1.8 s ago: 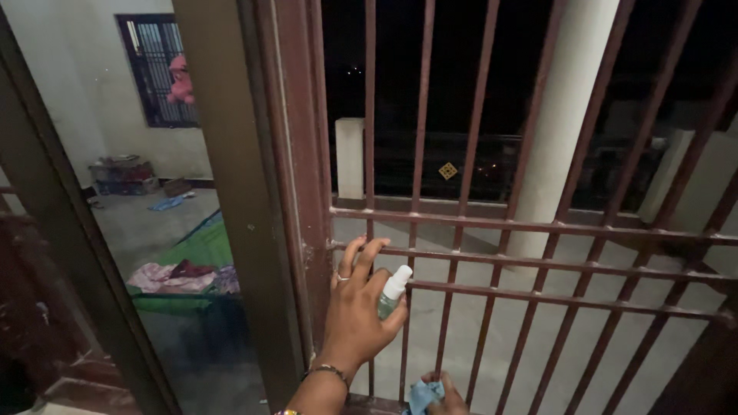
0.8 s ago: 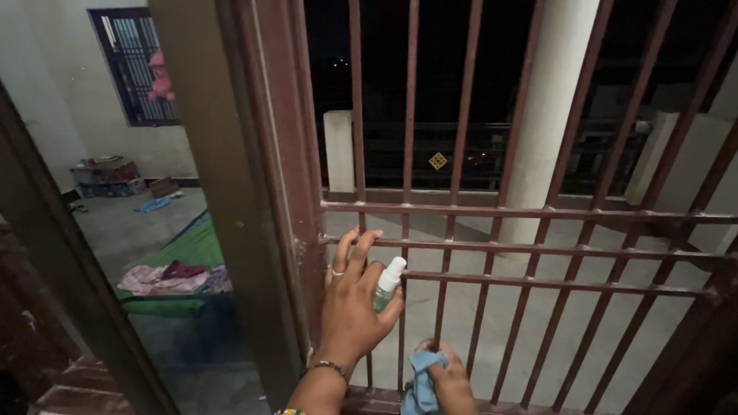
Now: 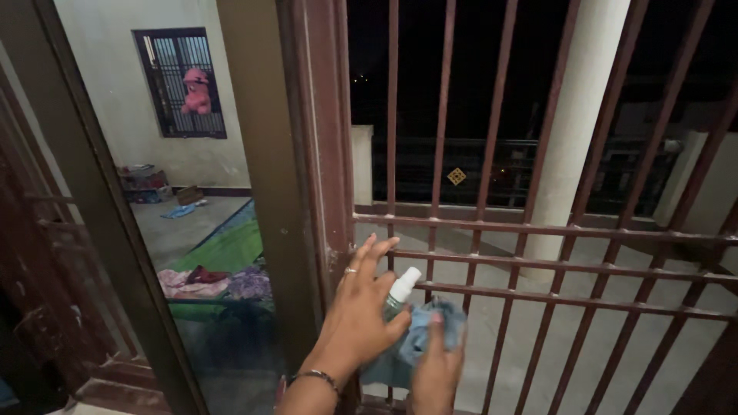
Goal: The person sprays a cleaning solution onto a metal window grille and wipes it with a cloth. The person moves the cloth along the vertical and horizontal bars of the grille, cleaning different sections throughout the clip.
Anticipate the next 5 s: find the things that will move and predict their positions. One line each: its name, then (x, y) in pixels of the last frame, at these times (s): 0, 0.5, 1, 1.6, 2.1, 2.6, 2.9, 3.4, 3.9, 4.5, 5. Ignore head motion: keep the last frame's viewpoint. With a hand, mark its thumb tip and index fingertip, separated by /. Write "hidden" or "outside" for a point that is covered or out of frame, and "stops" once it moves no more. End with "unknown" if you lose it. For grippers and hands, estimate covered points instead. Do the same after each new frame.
small green spray bottle: (392, 307) (391, 310) (381, 329) (378, 329) (380, 326) stops
light blue cloth: (422, 334) (405, 388) (419, 369) (420, 286) (426, 294) (468, 310) (520, 302) (523, 307) (517, 314) (546, 315) (527, 330)
right hand: (433, 334)/(445, 317) (415, 360)/(408, 349) (426, 357)/(440, 335) (418, 334)/(412, 296) (436, 328)/(439, 288) (488, 338)/(485, 298) (522, 322)/(542, 287) (535, 333)/(543, 295) (521, 337)/(527, 303) (549, 345)/(556, 299) (535, 344)/(546, 310)

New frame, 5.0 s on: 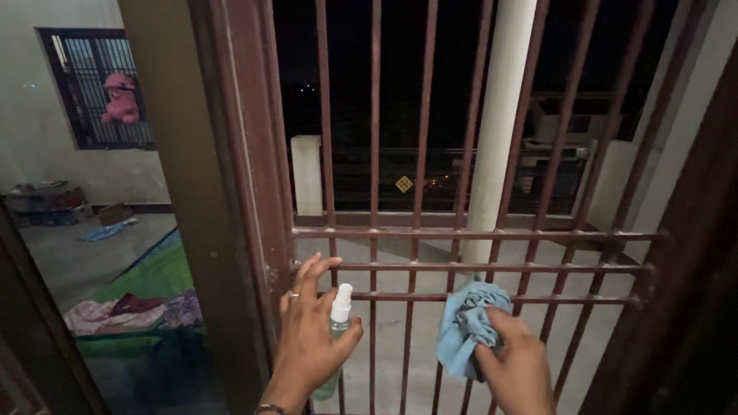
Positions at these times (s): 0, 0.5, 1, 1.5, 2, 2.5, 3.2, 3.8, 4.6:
small green spray bottle: (336, 338) (401, 376) (409, 364) (458, 371) (511, 367) (486, 340) (491, 347) (521, 332) (490, 351)
light blue cloth: (470, 326) (430, 352) (407, 320) (407, 328) (331, 299) (344, 339) (347, 342) stops
left hand: (355, 324)/(347, 304) (430, 367)/(428, 344) (412, 332)/(415, 327) (403, 315)/(387, 288) (339, 302)/(324, 275) (354, 322)/(342, 299) (360, 313)/(344, 297) stops
right hand: (479, 339)/(486, 305) (433, 378)/(430, 328) (405, 384)/(428, 325) (456, 372)/(460, 323) (498, 362)/(527, 299) (472, 337)/(484, 276) (477, 336)/(491, 288) (509, 327)/(540, 277) (475, 349)/(488, 289)

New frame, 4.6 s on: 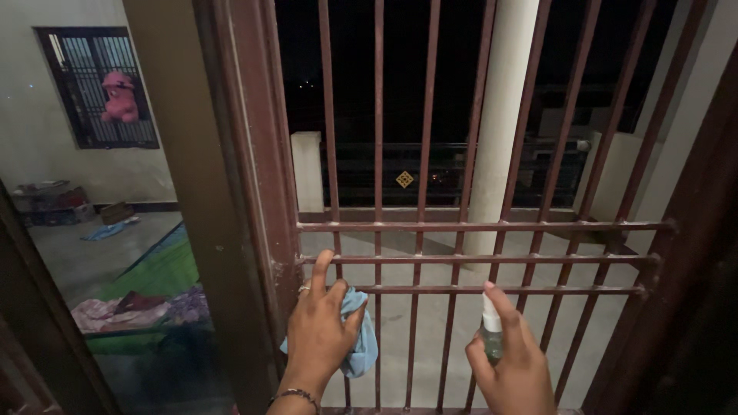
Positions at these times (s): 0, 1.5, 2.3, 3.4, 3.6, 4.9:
small green spray bottle: (494, 341) (535, 343) (580, 349) (621, 351) (633, 353) (648, 364)
right hand: (479, 339)/(491, 280) (518, 338)/(546, 289) (562, 342)/(592, 292) (596, 340)/(633, 294) (612, 337)/(657, 280) (625, 353)/(668, 303)

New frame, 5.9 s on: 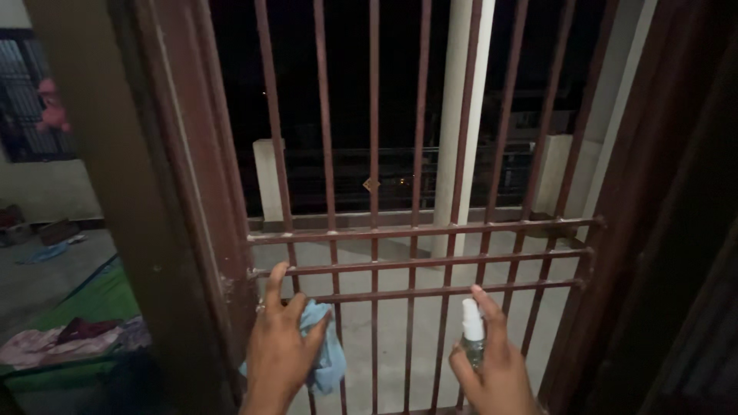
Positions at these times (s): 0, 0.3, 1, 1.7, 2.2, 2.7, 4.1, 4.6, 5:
small green spray bottle: (475, 348) (432, 354) (380, 356) (305, 294) (285, 287) (324, 296) stops
light blue cloth: (319, 348) (369, 377) (361, 397) (369, 370) (448, 293) (420, 291) (512, 287) (397, 291) (473, 297)
left hand: (326, 318)/(305, 303) (361, 371)/(355, 364) (366, 408)/(372, 391) (329, 316)/(347, 293) (314, 307)/(287, 280) (334, 316)/(313, 280) (345, 321)/(320, 283) (348, 317)/(320, 278) (346, 316)/(318, 277)
right hand: (459, 347)/(478, 284) (412, 344)/(426, 307) (352, 349)/(363, 310) (376, 345)/(380, 332) (416, 292)/(455, 267) (408, 310)/(398, 286) (510, 288)/(540, 256) (376, 323)/(396, 283) (443, 298)/(468, 264)

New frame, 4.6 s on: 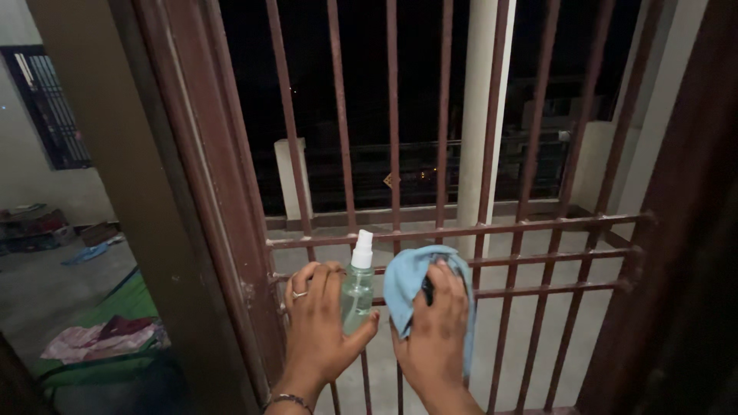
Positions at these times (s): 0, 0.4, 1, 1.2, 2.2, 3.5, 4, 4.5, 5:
light blue cloth: (424, 288) (505, 294) (564, 292) (591, 285) (472, 301) (548, 323) (517, 318) (507, 326) (551, 340)
right hand: (403, 321)/(423, 279) (473, 295)/(499, 260) (553, 284)/(601, 248) (578, 277)/(642, 258) (452, 345)/(455, 308) (560, 328)/(573, 316) (507, 354)/(527, 309) (526, 316)/(525, 293) (585, 351)/(590, 314)

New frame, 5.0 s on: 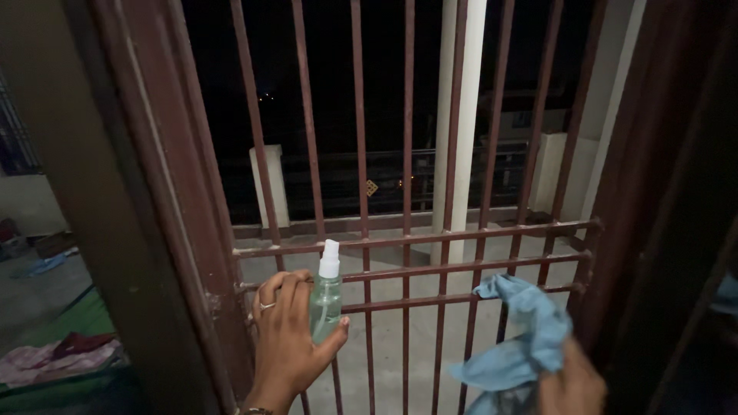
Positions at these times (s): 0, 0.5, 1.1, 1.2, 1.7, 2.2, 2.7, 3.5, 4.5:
light blue cloth: (519, 340) (514, 309) (509, 312) (510, 309) (511, 313) (527, 346) (549, 319) (558, 310) (567, 329)
left hand: (343, 322)/(317, 285) (340, 321)/(311, 284) (341, 319)/(310, 284) (340, 321)/(311, 283) (344, 313)/(309, 272) (345, 317)/(314, 272) (344, 320)/(315, 279) stops
right hand: (550, 349)/(554, 313) (496, 314)/(529, 287) (504, 330)/(536, 287) (497, 333)/(536, 290) (504, 304)/(524, 277) (570, 345)/(558, 341) (529, 347)/(560, 306) (540, 334)/(558, 326) (568, 346)/(575, 336)

